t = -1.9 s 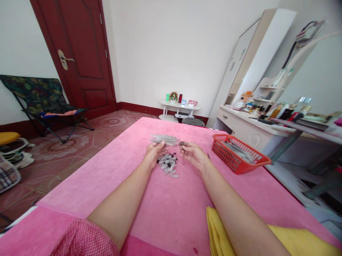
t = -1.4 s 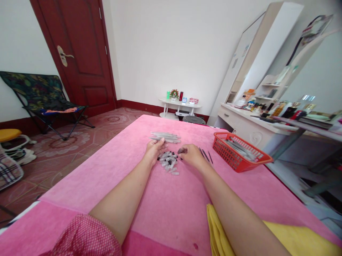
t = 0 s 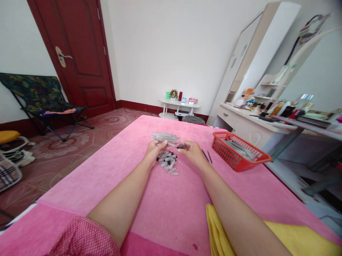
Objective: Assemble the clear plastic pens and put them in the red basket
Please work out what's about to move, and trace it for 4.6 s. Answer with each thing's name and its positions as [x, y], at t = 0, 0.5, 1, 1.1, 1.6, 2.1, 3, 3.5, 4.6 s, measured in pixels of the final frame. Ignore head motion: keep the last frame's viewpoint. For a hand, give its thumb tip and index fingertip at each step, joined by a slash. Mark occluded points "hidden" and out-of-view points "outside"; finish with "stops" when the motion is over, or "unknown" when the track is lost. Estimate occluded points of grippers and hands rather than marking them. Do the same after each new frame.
clear plastic pen: [167, 144] [167, 145] [167, 145] [167, 145] [168, 144] [168, 144] [168, 144] [168, 143] [159, 138]
right hand: [178, 150]/[178, 149] [179, 150]/[177, 148] [179, 150]/[177, 149] [179, 150]/[177, 149] [179, 143]/[178, 148] [177, 145]/[178, 150] [178, 144]/[178, 152] [177, 145]/[178, 149] [173, 162]/[170, 159]

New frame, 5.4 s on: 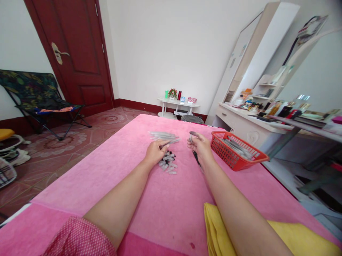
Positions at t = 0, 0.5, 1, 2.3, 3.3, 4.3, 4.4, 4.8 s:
clear plastic pen: [169, 143] [174, 144] [174, 143] [229, 133] hidden hidden hidden hidden
black ink refill: hidden hidden hidden hidden hidden [191, 154] [191, 154] [185, 149]
clear pen cap: [190, 139] [185, 141] [182, 141] hidden hidden hidden hidden hidden
left hand: [169, 147]/[173, 141] [170, 147]/[175, 142] [170, 145]/[172, 148] [163, 142]/[166, 139] [166, 144]/[168, 146] stops
right hand: [191, 136]/[191, 133] [187, 138]/[189, 139] [182, 142]/[181, 142] [231, 135]/[232, 133] [197, 159]/[197, 156] [196, 159]/[196, 155] [196, 159]/[195, 155] [192, 154]/[189, 153]

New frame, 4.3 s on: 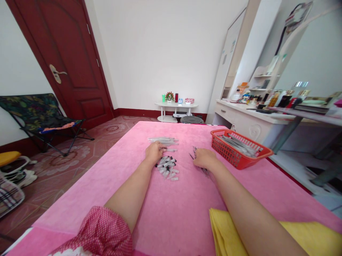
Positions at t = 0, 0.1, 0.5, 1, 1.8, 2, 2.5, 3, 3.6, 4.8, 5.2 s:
clear plastic pen: [168, 151] [167, 151] [167, 149] [167, 148] [168, 146] [158, 138] [157, 140] [160, 141] [168, 147] [175, 150] [175, 151]
black ink refill: [191, 156] [191, 156] [184, 152] [183, 152] [177, 143] [159, 133] hidden hidden hidden hidden hidden
small black pen end plug: hidden hidden hidden hidden hidden hidden [174, 160] [176, 160] [183, 150] stops
right hand: [197, 162]/[196, 158] [197, 162]/[196, 157] [192, 157]/[189, 156] [191, 156]/[187, 155] [186, 141]/[185, 136] [184, 147]/[181, 146] [177, 162]/[173, 162] [178, 162]/[175, 160] [183, 151]/[184, 148] stops

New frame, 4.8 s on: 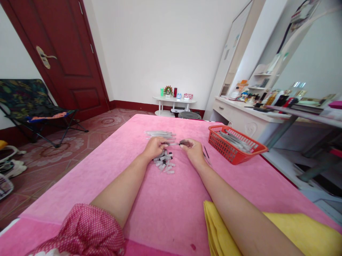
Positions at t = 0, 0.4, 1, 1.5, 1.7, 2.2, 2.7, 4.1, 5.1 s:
clear plastic pen: [172, 144] [172, 145] [174, 146] [173, 145] [173, 144] [173, 144] [172, 144] [158, 130] [154, 135]
small black pen end plug: [180, 144] [180, 145] [182, 147] [181, 144] [181, 145] [180, 144] [180, 144] [161, 122] [145, 131]
left hand: [166, 146]/[172, 144] [168, 147]/[172, 145] [169, 145]/[174, 145] [169, 145]/[173, 144] [168, 145]/[173, 144] [168, 145]/[173, 144] [168, 145]/[173, 144] [158, 132]/[159, 127] [155, 132]/[154, 132]
right hand: [181, 146]/[180, 143] [181, 146]/[179, 144] [183, 143]/[183, 152] [182, 142]/[182, 150] [182, 142]/[182, 149] [181, 143]/[182, 149] [181, 142]/[182, 149] [191, 134]/[178, 145] [177, 145]/[176, 140]

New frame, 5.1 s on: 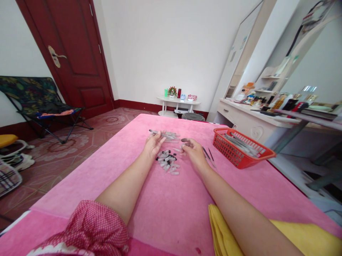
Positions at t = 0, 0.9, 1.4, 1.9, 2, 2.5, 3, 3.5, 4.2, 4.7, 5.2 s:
clear plastic pen: [159, 135] [167, 137] [165, 136] [165, 136] [165, 136] [167, 138] [172, 138] [173, 138] [230, 127] hidden hidden
small black pen end plug: [150, 131] [158, 130] [156, 130] [156, 130] [155, 130] [157, 131] [159, 132] [159, 130] hidden hidden hidden
left hand: [161, 132]/[159, 132] [169, 134]/[166, 134] [167, 132]/[163, 133] [168, 133]/[165, 133] [168, 133]/[164, 133] [171, 133]/[167, 134] [174, 134]/[170, 134] [174, 135]/[168, 134] [163, 135]/[163, 133] [163, 144]/[168, 142] [163, 144]/[165, 144]
right hand: [183, 146]/[181, 141] [186, 142]/[187, 142] [181, 147]/[182, 150] [183, 147]/[179, 145] [183, 147]/[179, 145] [184, 147]/[181, 144] [187, 144]/[185, 144] [184, 145]/[186, 146] [233, 132]/[234, 129] [189, 150]/[182, 147] [195, 153]/[197, 152]

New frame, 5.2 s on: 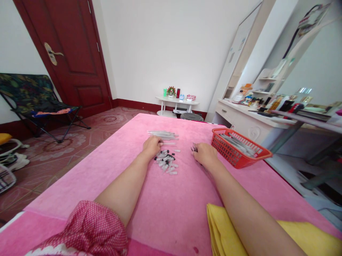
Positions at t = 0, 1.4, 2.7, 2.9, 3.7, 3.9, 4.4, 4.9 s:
clear plastic pen: [168, 144] [173, 143] [166, 135] [171, 139] [177, 143] stops
black ink refill: [194, 149] [183, 144] hidden hidden hidden hidden hidden hidden
small black pen end plug: hidden hidden [180, 153] [189, 143] [187, 143] [187, 143] [188, 142] [187, 145]
left hand: [162, 144]/[163, 144] [168, 144]/[173, 142] [165, 139]/[168, 135] [167, 142]/[172, 139] [169, 145]/[175, 143] stops
right hand: [194, 152]/[196, 152] [192, 144]/[189, 143] [185, 154]/[180, 151] [191, 144]/[187, 142] [189, 144]/[186, 142] [189, 143]/[187, 143] [190, 141]/[188, 148] [188, 143]/[188, 148]

